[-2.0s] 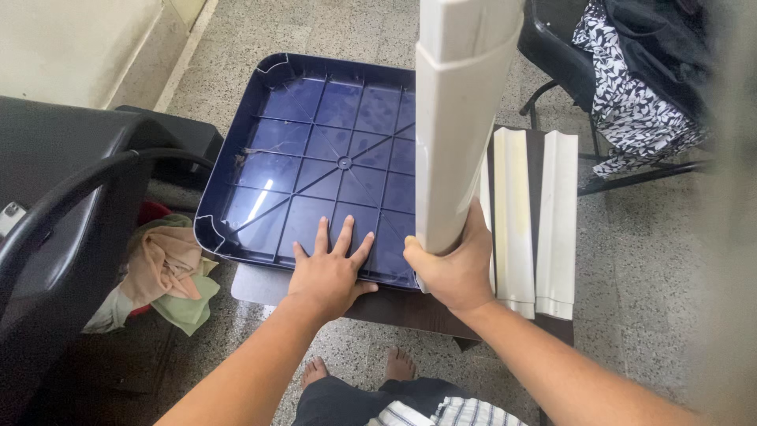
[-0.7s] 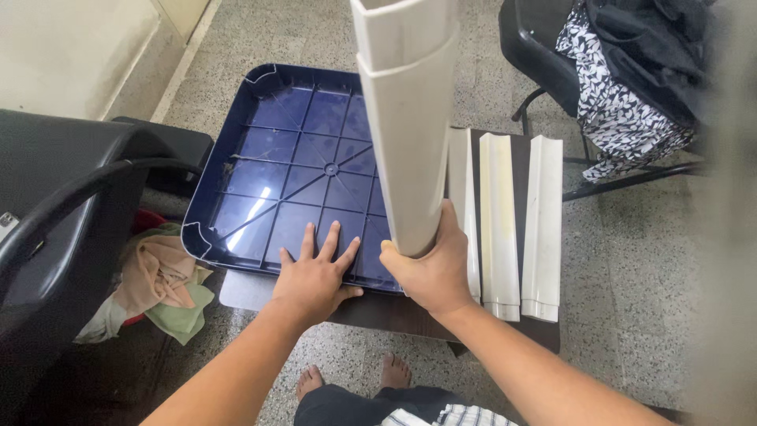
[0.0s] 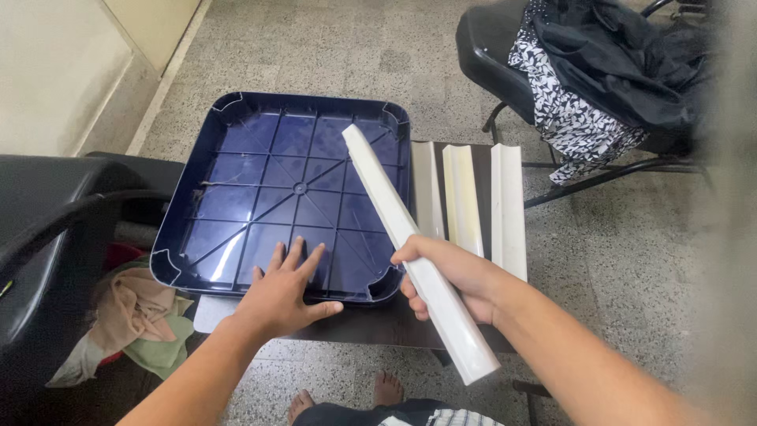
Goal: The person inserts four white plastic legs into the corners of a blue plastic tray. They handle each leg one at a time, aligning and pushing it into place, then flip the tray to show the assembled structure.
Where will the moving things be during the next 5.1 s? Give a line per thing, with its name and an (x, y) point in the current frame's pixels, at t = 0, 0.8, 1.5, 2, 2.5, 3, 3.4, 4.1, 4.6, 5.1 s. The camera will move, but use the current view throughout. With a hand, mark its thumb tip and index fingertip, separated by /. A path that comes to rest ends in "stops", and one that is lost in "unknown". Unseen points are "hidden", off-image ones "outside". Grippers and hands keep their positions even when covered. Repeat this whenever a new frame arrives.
blue plastic tray: (299, 189) (295, 191) (299, 185) (298, 187) (290, 189) (292, 187) (292, 187) (291, 185) (287, 186) (272, 182)
white plastic leg: (416, 251) (430, 149) (506, 143) (386, 174) (361, 181) (415, 168) (436, 166) (423, 208) (363, 225) (408, 180)
left hand: (341, 313)/(321, 243) (342, 259)/(341, 215) (351, 294)/(331, 249) (358, 313)/(335, 249) (356, 306)/(334, 249) (357, 305)/(333, 250) unknown
right hand: (397, 253)/(399, 266) (421, 251)/(400, 228) (406, 249)/(414, 232) (363, 281)/(376, 249) (362, 280)/(375, 253) (366, 274)/(382, 245) (368, 274)/(385, 249) (352, 264)/(404, 190) (282, 225)/(347, 127) (353, 188)/(410, 118)

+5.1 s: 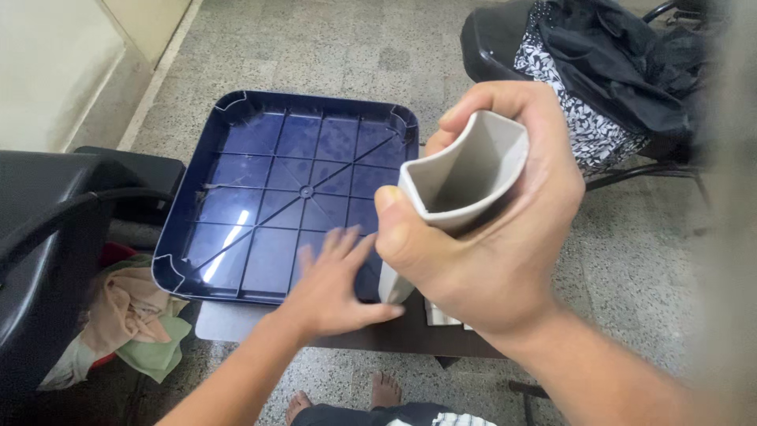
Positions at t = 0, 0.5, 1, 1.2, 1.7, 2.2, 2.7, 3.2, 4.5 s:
blue plastic tray: (306, 192) (306, 192) (311, 185) (308, 188) (314, 174) (314, 174) (314, 174) (311, 187) (288, 162)
white plastic leg: (450, 192) (462, 182) (464, 189) (468, 205) (481, 245) (467, 220) (467, 201) (450, 186) (421, 277)
left hand: (400, 317)/(376, 226) (479, 258)/(481, 212) (415, 312)/(410, 268) (384, 327)/(378, 259) (450, 272)/(455, 237) (456, 280)/(457, 227) (445, 280)/(455, 246) (361, 321)/(353, 246) (352, 311)/(340, 249)
right hand: (392, 199)/(453, 126) (394, 196)/(458, 129) (389, 232)/(468, 141) (384, 228)/(440, 169) (376, 252)/(427, 205) (382, 246)/(435, 194) (429, 241)/(455, 178) (414, 221)/(443, 140) (230, 198)/(288, 44)

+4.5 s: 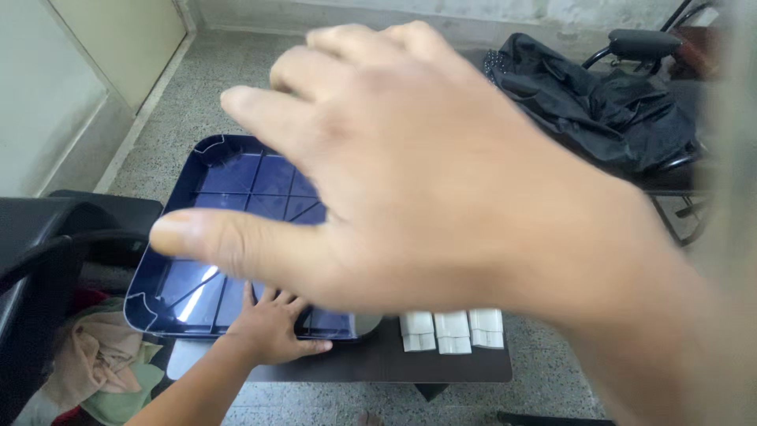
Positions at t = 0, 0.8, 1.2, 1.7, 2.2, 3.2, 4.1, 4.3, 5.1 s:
blue plastic tray: (266, 207) (282, 233) (282, 231) (280, 231) (281, 229) (284, 226) (279, 235) (279, 236) (285, 226)
white plastic leg: (367, 322) (376, 284) (373, 285) (375, 272) (387, 246) (403, 239) (394, 245) (394, 253) (381, 256)
left hand: (329, 354)/(317, 290) (331, 355)/(323, 288) (331, 355)/(323, 288) (329, 355)/(321, 289) (330, 354)/(324, 287) (376, 342)/(394, 294) (386, 332)/(391, 291) (361, 349)/(355, 309) (301, 329)/(285, 313)
right hand: (190, 261)/(250, 124) (184, 207)/(224, 25) (179, 205)/(225, 21) (283, 155)/(324, 159) (344, 266)/(377, 212) (345, 269)/(372, 240) (368, 300)/(360, 211) (397, 329)/(350, 265) (365, 336)/(351, 306)

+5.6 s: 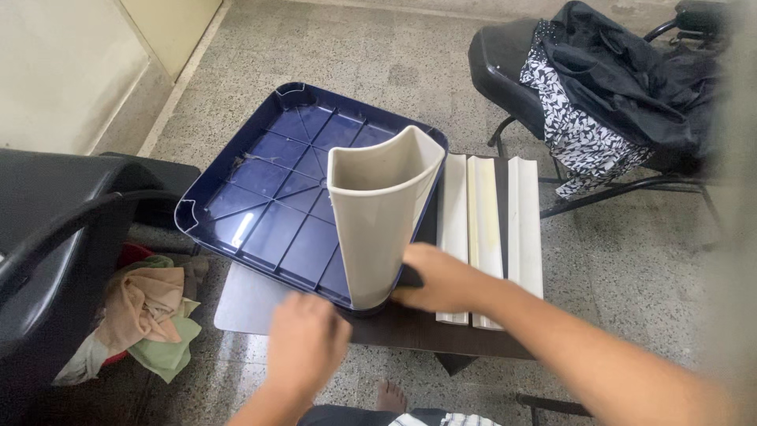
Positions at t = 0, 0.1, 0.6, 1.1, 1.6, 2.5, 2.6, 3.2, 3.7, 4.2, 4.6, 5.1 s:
blue plastic tray: (317, 186) (316, 188) (300, 192) (323, 185) (325, 182) (339, 179) (339, 181) (337, 191) stops
white plastic leg: (378, 225) (377, 226) (362, 232) (244, 242) (200, 231) (139, 197) (137, 198) (89, 176) (121, 195) stops
white plastic leg: (524, 234) (524, 234) (524, 234) (524, 234) (524, 234) (524, 234) (524, 234) (524, 234) (524, 234) (526, 242) (530, 238) (451, 188)
left hand: (341, 322)/(330, 319) (380, 346)/(373, 346) (415, 338)/(392, 285) (363, 321)/(353, 308) (330, 307)/(332, 293) (313, 294)/(312, 298) (309, 295)/(309, 298) (279, 293)/(272, 280) (315, 299)/(307, 300) (320, 299)/(304, 307) (324, 298)/(308, 304) (337, 263)/(338, 208)
right hand: (399, 294)/(380, 261) (418, 265)/(397, 236) (416, 255)/(412, 235) (392, 270)/(386, 245) (429, 254)/(416, 228) (428, 264)/(428, 256) (425, 269)/(424, 261) (392, 310)/(395, 295) (394, 313)/(396, 296) (521, 281)/(555, 265) (516, 282)/(545, 275) (500, 264)/(512, 221)

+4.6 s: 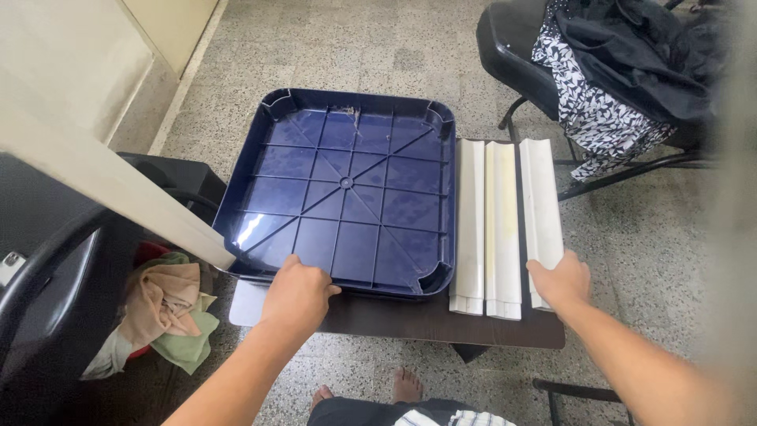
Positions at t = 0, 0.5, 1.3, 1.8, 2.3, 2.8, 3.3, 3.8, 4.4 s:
white plastic leg: (542, 220) (459, 173) (555, 112) (485, 172) (501, 182) (476, 179) (485, 170) (452, 173) (529, 202)
left hand: (335, 289)/(321, 295) (347, 254)/(345, 199) (429, 254)/(440, 207) (459, 276)/(475, 244) (435, 301)/(426, 284) (431, 298)/(414, 285) (376, 308)/(373, 255) (367, 308)/(360, 240) (383, 311)/(370, 242)
right hand: (529, 265)/(558, 257) (512, 248)/(523, 203) (440, 193)/(460, 147) (409, 239)/(455, 188) (418, 244)/(457, 204) (411, 243)/(451, 199) (416, 240)/(455, 196) (403, 231)/(445, 199) (415, 283)/(432, 263)

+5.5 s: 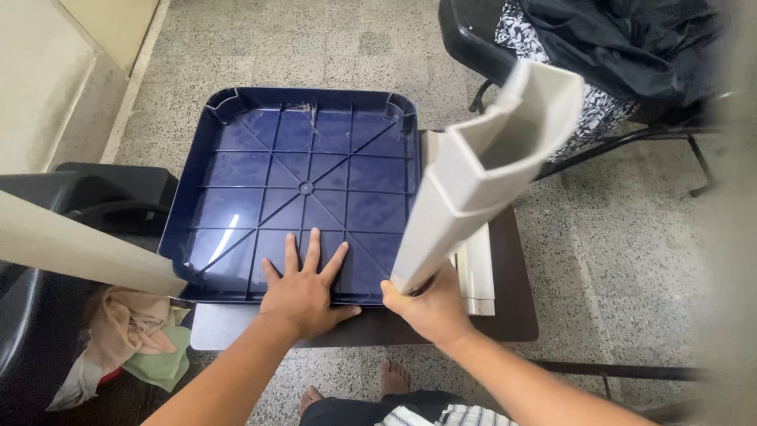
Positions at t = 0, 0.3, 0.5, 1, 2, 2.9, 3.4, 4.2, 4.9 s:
white plastic leg: (461, 195) (451, 183) (422, 171) (482, 140) (427, 166) (421, 162) (408, 173) (428, 161) (398, 131)
right hand: (382, 287)/(399, 277) (383, 285)/(404, 256) (388, 281)/(409, 247) (393, 265)/(415, 242) (379, 272)/(396, 254) (383, 270)/(398, 245) (384, 276)/(403, 235) (383, 273)/(411, 229) (433, 239)/(446, 201)

